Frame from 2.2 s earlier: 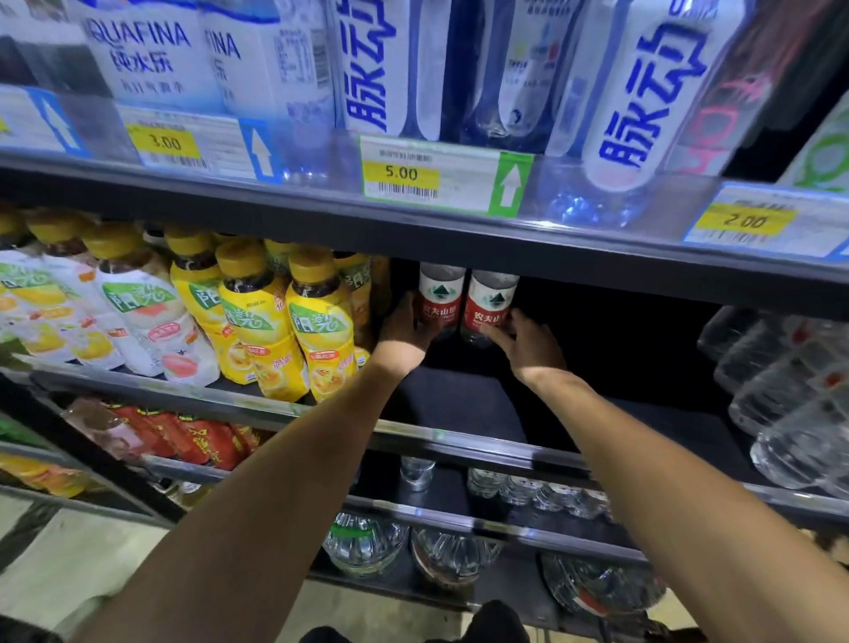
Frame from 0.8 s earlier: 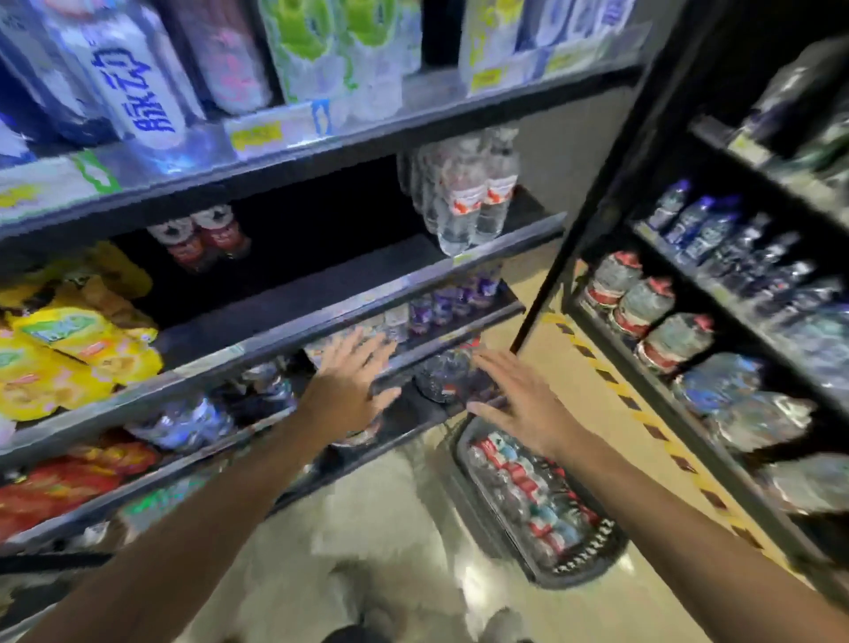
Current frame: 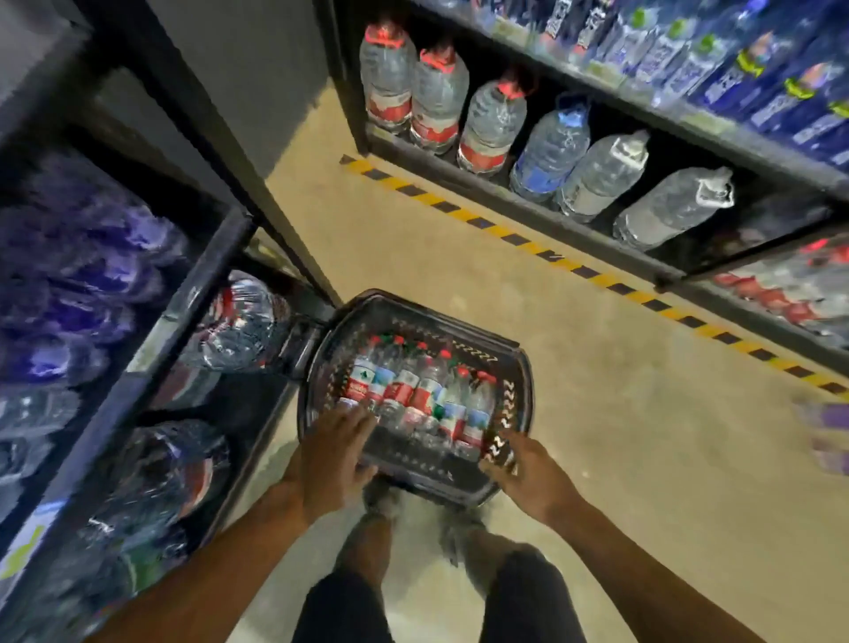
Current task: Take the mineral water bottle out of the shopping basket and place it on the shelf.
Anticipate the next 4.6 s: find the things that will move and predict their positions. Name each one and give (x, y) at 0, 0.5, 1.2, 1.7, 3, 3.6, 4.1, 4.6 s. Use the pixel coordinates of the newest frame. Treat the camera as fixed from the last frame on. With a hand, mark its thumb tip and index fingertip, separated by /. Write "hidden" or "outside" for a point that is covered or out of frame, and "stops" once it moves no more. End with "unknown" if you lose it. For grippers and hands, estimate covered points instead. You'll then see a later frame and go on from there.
red-capped mineral water bottle: (427, 391) (427, 391) (440, 389) (426, 396) (389, 385) (237, 434) outside hidden
red-capped mineral water bottle: (478, 415) (478, 415) (480, 407) (477, 412) (463, 398) (458, 407) (421, 578) hidden
left hand: (381, 459)/(377, 406) (429, 420)/(427, 396) (440, 416)/(428, 390) (426, 417)/(424, 407) (409, 411)/(394, 396) (285, 492)/(289, 413) outside unknown
right hand: (482, 468)/(487, 438) (460, 438)/(464, 422) (464, 413)/(488, 410) (459, 416)/(482, 421) (453, 435)/(456, 416) (398, 479)/(406, 412) (434, 594)/(369, 556) unknown

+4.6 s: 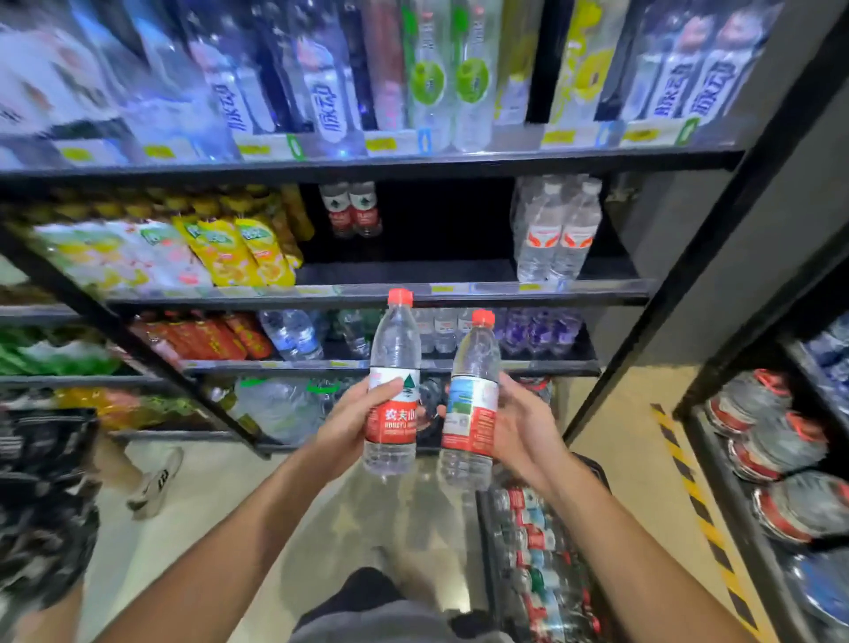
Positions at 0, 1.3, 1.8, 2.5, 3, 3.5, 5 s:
red-capped mineral water bottle: (393, 384) (280, 241) (292, 234) (316, 226) (318, 221) (326, 224) (328, 217)
red-capped mineral water bottle: (471, 400) (351, 245) (364, 224) (363, 225) (366, 226) (364, 227) (357, 217)
left hand: (405, 387)/(414, 385) (309, 266)/(297, 237) (317, 259)/(301, 228) (332, 242)/(314, 219) (335, 247)/(317, 264) (331, 250)/(321, 241) (337, 304)/(338, 275)
right hand: (492, 375)/(455, 385) (337, 250)/(370, 232) (347, 235)/(374, 234) (346, 223)/(387, 204) (362, 247)/(385, 229) (368, 245)/(386, 239) (367, 301)/(388, 269)

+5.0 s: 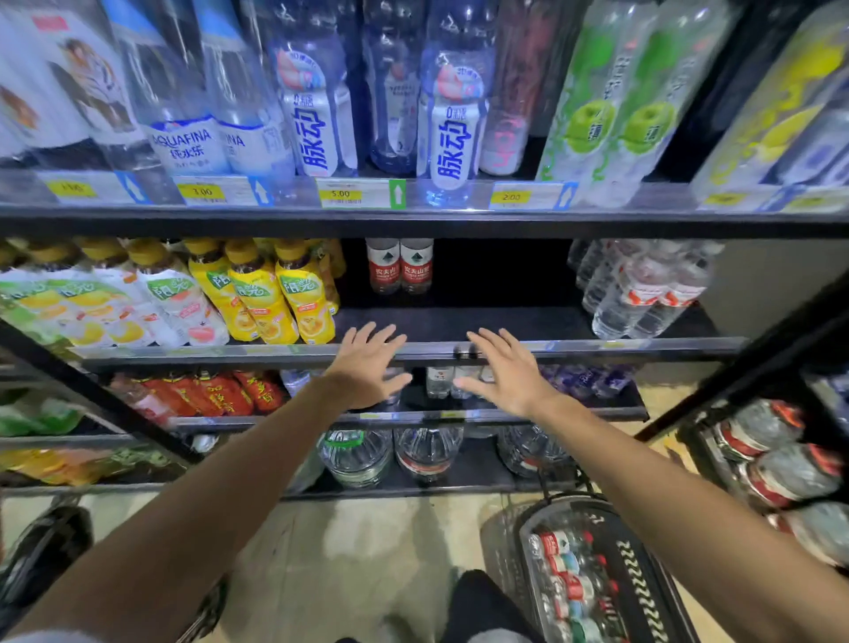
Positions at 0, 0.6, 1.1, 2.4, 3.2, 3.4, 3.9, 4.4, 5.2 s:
red-capped mineral water bottle: hidden hidden (704, 631) (592, 592) (590, 597) (586, 598) (588, 592) (697, 510) (668, 502)
red-capped mineral water bottle: hidden hidden outside outside outside outside outside (762, 596) (803, 581)
left hand: (408, 374)/(401, 333) (610, 606)/(611, 543) (685, 628)/(685, 595) (575, 607)/(578, 582) (586, 621)/(578, 581) (584, 628)/(575, 588) (590, 622)/(578, 590) (688, 555)/(686, 521) (680, 533)/(643, 504)
right hand: (457, 377)/(471, 331) outside outside outside outside outside (601, 636)/outside (738, 593)/(726, 590) (778, 563)/(730, 539)

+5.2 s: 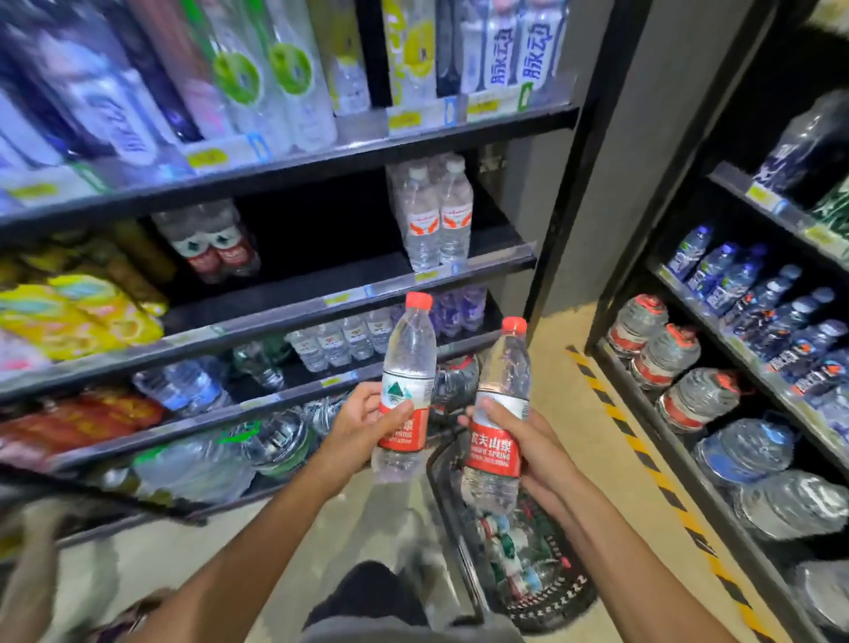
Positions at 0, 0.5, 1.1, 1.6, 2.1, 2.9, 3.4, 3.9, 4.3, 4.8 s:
red-capped mineral water bottle: (406, 387) (213, 392) (110, 354) (121, 322) (123, 297) (145, 284) (164, 275) (179, 280) (186, 281) (193, 272)
red-capped mineral water bottle: (499, 415) (299, 385) (193, 334) (193, 305) (198, 278) (218, 261) (220, 263) (221, 264) stops
left hand: (409, 408)/(400, 396) (240, 415)/(226, 391) (135, 374)/(125, 342) (148, 344)/(132, 311) (150, 326)/(121, 286) (166, 309)/(139, 272) (190, 301)/(166, 279) (197, 304)/(179, 287) (200, 314)/(178, 302) (200, 295)/(183, 283)
right hand: (479, 407)/(474, 404) (285, 387)/(297, 378) (194, 348)/(213, 328) (199, 325)/(205, 296) (203, 305)/(204, 256) (210, 272)/(231, 249) (212, 270)/(231, 241) (217, 273)/(236, 254) (230, 284)/(258, 283) (236, 279)/(267, 281)

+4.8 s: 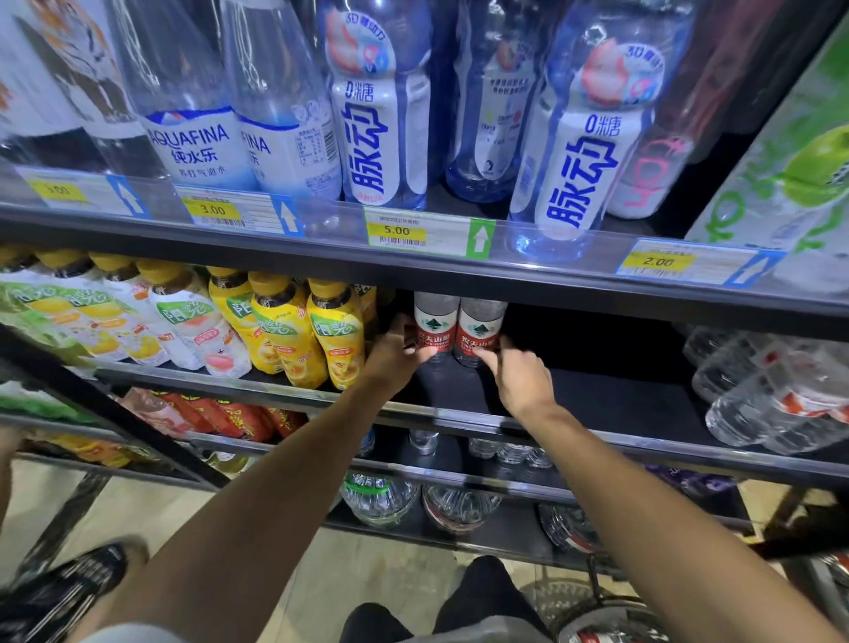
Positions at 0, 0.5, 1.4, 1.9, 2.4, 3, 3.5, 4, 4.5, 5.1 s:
left hand: (431, 352)/(415, 328) (428, 389)/(411, 348) outside outside outside outside outside outside outside outside
right hand: (480, 351)/(505, 359) (503, 392)/(526, 360) outside outside outside outside outside outside outside outside

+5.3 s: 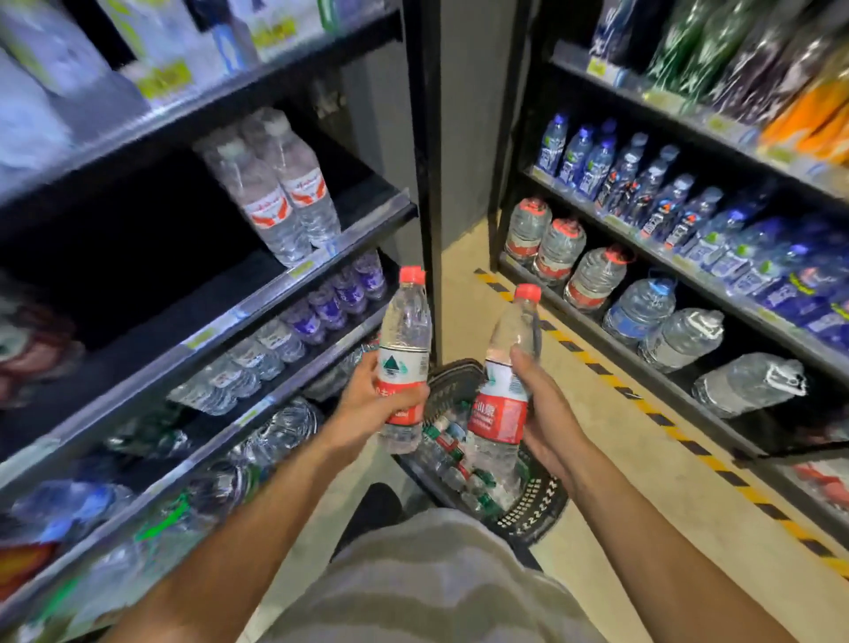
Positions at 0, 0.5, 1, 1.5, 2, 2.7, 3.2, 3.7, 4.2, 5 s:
red-capped mineral water bottle: (403, 361) (292, 476) outside outside outside outside outside outside outside outside
red-capped mineral water bottle: (505, 382) (408, 427) (119, 480) (10, 469) outside outside outside outside (35, 365) (32, 340)
left hand: (428, 400)/(402, 362) (336, 504)/(297, 468) (2, 602)/outside outside outside outside outside outside (5, 433)/outside outside
right hand: (509, 353)/(487, 356) (381, 439)/(374, 422) (65, 526)/(97, 473) outside outside outside outside outside (29, 409)/(35, 368) (31, 379)/(23, 311)

